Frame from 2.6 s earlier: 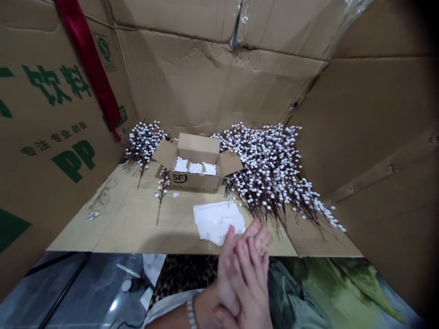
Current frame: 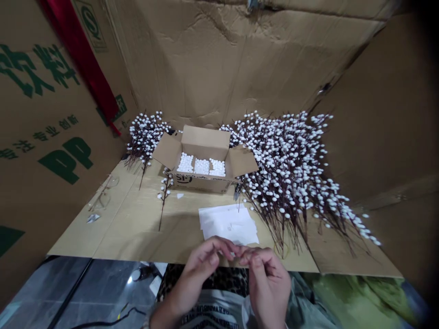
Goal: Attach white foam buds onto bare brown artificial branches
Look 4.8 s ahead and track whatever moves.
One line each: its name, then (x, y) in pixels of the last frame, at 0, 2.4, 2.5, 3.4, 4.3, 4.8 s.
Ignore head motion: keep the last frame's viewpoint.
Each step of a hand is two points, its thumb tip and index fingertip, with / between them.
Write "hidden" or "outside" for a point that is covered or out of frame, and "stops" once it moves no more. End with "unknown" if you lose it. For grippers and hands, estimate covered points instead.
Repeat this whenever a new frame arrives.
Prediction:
right hand: (253, 254)/(246, 267) (314, 259)/(370, 252) (315, 254)/(391, 259) (274, 272)/(278, 245) (262, 246)/(260, 246) (250, 241)/(246, 233)

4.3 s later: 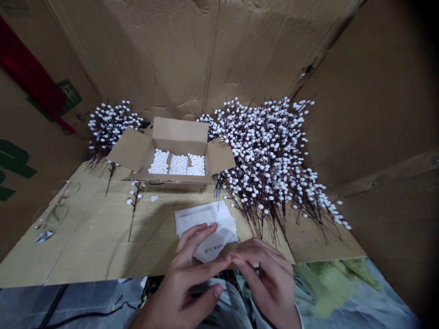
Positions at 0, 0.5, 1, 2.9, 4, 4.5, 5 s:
left hand: (216, 284)/(232, 258) (201, 254)/(219, 255) (197, 249)/(216, 254) (218, 259)/(231, 272) (246, 291)/(255, 293) (240, 295)/(239, 283) (265, 290)/(257, 268)
right hand: (232, 259)/(228, 263) (220, 255)/(214, 249) (215, 251)/(210, 252) unknown

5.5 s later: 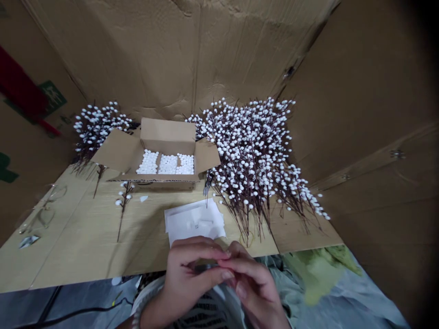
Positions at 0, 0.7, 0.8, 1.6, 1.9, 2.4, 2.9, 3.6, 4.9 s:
left hand: (239, 276)/(235, 260) (228, 276)/(236, 268) (228, 279)/(236, 269) (231, 288)/(236, 252) (228, 291)/(234, 253) (227, 273)/(213, 273) (224, 270)/(220, 270) (234, 282)/(224, 280) (125, 279)/(113, 300)
right hand: (239, 289)/(228, 265) (232, 269)/(223, 254) (230, 268)/(222, 254) (239, 257)/(227, 254) (242, 255)/(235, 258) (267, 259)/(259, 271) (270, 263)/(275, 279) (271, 270)/(278, 262) (240, 240)/(242, 230)

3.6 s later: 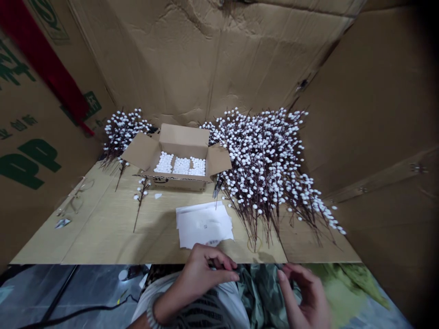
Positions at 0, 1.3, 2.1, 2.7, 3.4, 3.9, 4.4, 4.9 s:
left hand: (241, 278)/(232, 277) (142, 263)/(131, 280) (150, 251)/(145, 273) (168, 248)/(171, 245) (142, 219)/(135, 211) (132, 221)/(128, 212) (156, 219)/(150, 229) (164, 225)/(159, 229)
right hand: (279, 275)/(286, 268) (248, 242)/(250, 233) (250, 239)/(250, 233) (259, 213)/(268, 213) (272, 221)/(275, 219) (282, 222)/(283, 222) (297, 226)/(295, 225) (284, 224)/(280, 222)

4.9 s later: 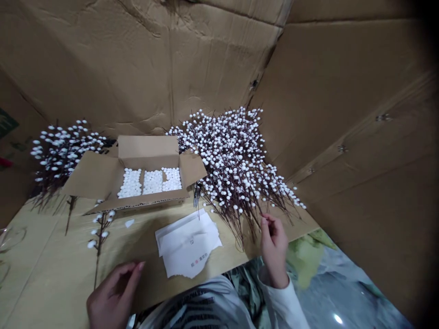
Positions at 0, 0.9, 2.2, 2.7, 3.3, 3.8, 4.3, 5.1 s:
left hand: (142, 264)/(137, 268) (130, 269)/(130, 278) (137, 265)/(123, 253) (134, 269)/(125, 250) outside/(125, 247) outside/(122, 249) (123, 305)/(132, 250) (143, 263)/(142, 254)
right hand: (264, 220)/(260, 218) (271, 205)/(273, 202) (290, 207)/(291, 204) (281, 211)/(283, 208) (269, 208)/(270, 202) (252, 210)/(252, 202) (254, 196)/(252, 190) (245, 183)/(247, 173)

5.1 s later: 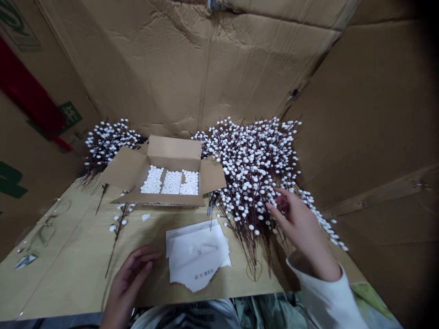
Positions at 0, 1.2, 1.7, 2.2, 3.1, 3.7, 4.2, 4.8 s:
torn white paper sheet: (198, 253) (198, 253) (198, 253) (198, 253) (193, 255) (187, 260) (184, 261) (175, 263)
left hand: (150, 259)/(151, 249) (226, 197)/(225, 203) (227, 218)/(225, 210) (216, 219)/(215, 204) (183, 268)/(184, 231) (170, 269)/(174, 233) (166, 270)/(171, 233) (153, 271)/(163, 234)
right hand: (268, 202)/(272, 190) (257, 233)/(263, 225) (273, 238)/(273, 230) (257, 241)/(256, 232) (214, 238)/(206, 231) (221, 235)/(217, 230) (203, 255)/(199, 259) (189, 254)/(187, 261)

